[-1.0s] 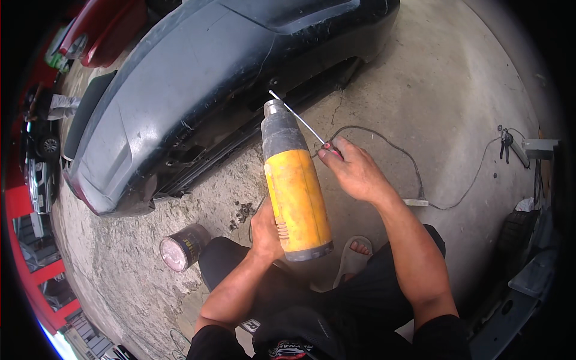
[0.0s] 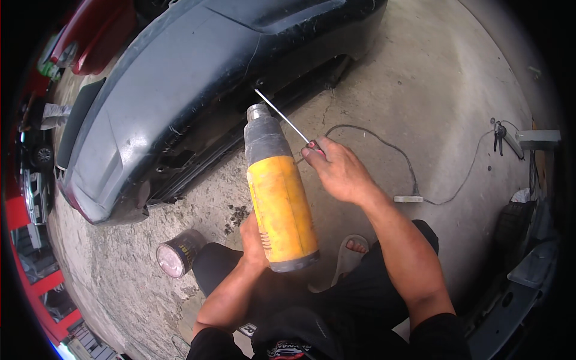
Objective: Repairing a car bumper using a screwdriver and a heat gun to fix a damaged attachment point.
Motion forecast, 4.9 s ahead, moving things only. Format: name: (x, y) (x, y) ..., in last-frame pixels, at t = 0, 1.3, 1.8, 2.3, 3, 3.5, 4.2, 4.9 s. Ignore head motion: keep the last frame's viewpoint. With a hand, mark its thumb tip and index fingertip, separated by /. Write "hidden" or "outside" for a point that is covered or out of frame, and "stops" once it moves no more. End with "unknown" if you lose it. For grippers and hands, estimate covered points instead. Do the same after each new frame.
left hand: (273, 214)/(277, 205) (277, 214)/(275, 204) (281, 214)/(278, 202) (282, 214)/(277, 201) (290, 216)/(278, 200) (287, 215)/(277, 200) (295, 218)/(282, 198) (267, 207)/(279, 199)
right hand: (308, 150)/(318, 150) (302, 151)/(312, 152) (301, 153)/(309, 153) (300, 153)/(309, 152) (299, 156)/(306, 155) (300, 156)/(306, 156) (304, 153)/(299, 167) (302, 153)/(296, 168)

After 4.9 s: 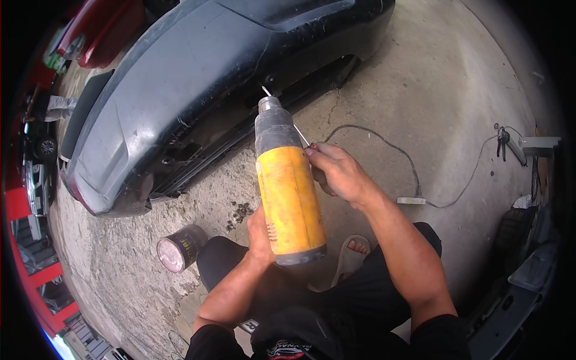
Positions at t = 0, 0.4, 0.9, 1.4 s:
left hand: (271, 203)/(284, 196) (268, 201)/(282, 196) (263, 204)/(279, 199) (259, 204)/(276, 198)

